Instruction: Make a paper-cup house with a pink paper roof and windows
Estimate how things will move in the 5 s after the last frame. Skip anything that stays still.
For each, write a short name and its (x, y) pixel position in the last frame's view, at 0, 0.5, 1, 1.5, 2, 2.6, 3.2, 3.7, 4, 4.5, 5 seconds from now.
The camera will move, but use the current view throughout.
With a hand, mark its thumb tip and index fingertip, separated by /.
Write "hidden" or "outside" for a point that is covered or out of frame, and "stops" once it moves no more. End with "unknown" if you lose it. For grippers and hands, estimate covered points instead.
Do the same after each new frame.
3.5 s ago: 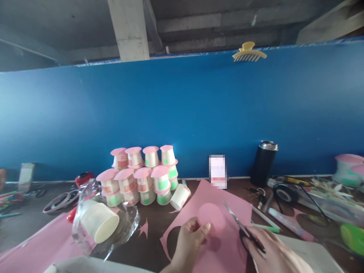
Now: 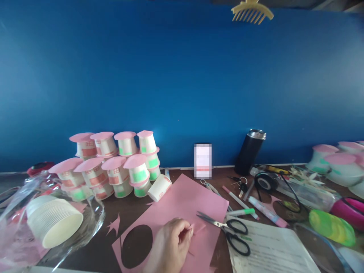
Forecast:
pink and white glue stick: (267, 212) (267, 212) (266, 210) (264, 208) (243, 200) (216, 224) (211, 227) (208, 230) (207, 232) (205, 234) (202, 233)
left hand: (189, 228)/(190, 239) (188, 228)/(188, 239) (187, 229)/(187, 241) (188, 228)/(191, 238) (189, 228)/(188, 240) (186, 229)/(184, 243) (187, 228)/(180, 242) (187, 228)/(180, 243) stops

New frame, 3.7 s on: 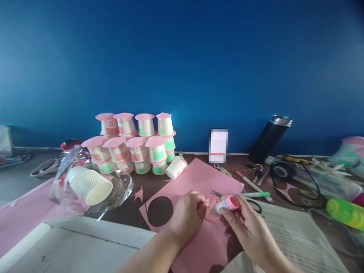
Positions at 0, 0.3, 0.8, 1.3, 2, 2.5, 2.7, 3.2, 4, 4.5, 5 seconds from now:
pink and white glue stick: (225, 205) (224, 207) (222, 208) (220, 207) (220, 206) (210, 206) (207, 208) (215, 206) (224, 205) (220, 204) (218, 207)
left hand: (204, 203)/(199, 213) (204, 203)/(199, 213) (204, 201)/(199, 213) (204, 203)/(199, 214) (205, 203)/(200, 215) (204, 209)/(204, 216) (206, 212)/(209, 216) (205, 206)/(201, 216) (206, 203)/(197, 213) (207, 203)/(201, 214) (208, 204)/(201, 215)
right hand: (222, 208)/(222, 205) (222, 210)/(221, 206) (219, 211)/(218, 208) (217, 210)/(213, 200) (218, 210)/(214, 191) (212, 210)/(203, 191) (210, 213)/(199, 197) (217, 212)/(209, 196) (223, 210)/(217, 193) (220, 210)/(213, 194) (219, 210)/(212, 195)

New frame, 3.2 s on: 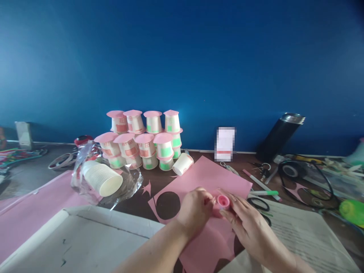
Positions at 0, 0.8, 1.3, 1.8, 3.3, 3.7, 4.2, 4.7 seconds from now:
pink and white glue stick: (222, 202) (232, 201) (228, 200) (226, 202) (227, 196) (222, 196) (223, 198) (223, 202)
right hand: (224, 208)/(216, 192) (230, 206)/(224, 189) (227, 206)/(220, 190) (227, 206)/(220, 191) (226, 201)/(221, 188) (223, 201)/(218, 186) (222, 203)/(216, 190) (223, 205)/(217, 192)

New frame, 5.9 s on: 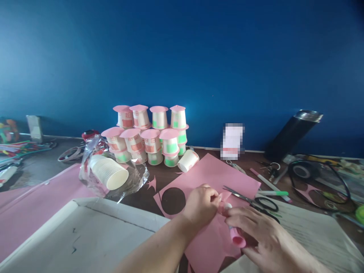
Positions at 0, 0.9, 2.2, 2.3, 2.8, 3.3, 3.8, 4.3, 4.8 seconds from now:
pink and white glue stick: (235, 231) (239, 210) (229, 194) (227, 195) (238, 191) (227, 192) (237, 192) (230, 192) (229, 193)
right hand: (246, 231)/(229, 225) (237, 212)/(227, 199) (226, 194)/(226, 187) (224, 195)/(223, 187) (235, 188)/(236, 192) (224, 189)/(223, 184) (233, 187)/(233, 190) (228, 189)/(230, 192) (227, 191)/(226, 186)

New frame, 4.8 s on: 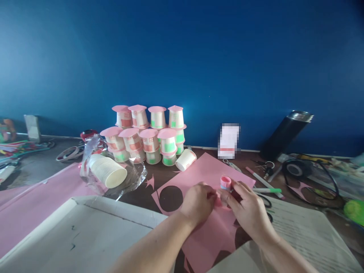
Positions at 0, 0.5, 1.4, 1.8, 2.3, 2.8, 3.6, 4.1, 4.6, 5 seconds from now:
pink and white glue stick: (225, 190) (267, 180) (276, 177) (235, 194) (231, 194) (239, 190) (233, 193) (256, 185) (270, 181) (267, 181)
right hand: (222, 188)/(222, 184) (262, 178)/(264, 171) (270, 180)/(271, 173) (233, 188)/(235, 194) (228, 187)/(237, 199) (238, 182)/(242, 194) (230, 186)/(241, 197) (256, 180)/(258, 188) (263, 185)/(266, 174) (264, 187)/(270, 174)

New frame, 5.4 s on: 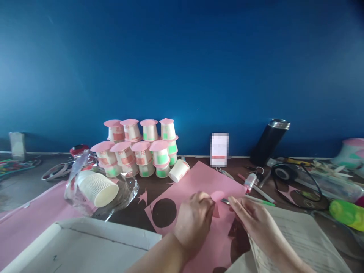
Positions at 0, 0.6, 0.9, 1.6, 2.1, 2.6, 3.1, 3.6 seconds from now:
left hand: (211, 204)/(214, 211) (204, 195)/(202, 184) (211, 197)/(211, 205) (212, 199)/(212, 210) (216, 200)/(214, 210) (215, 201)/(214, 210) (218, 204)/(214, 211) (216, 205)/(213, 211)

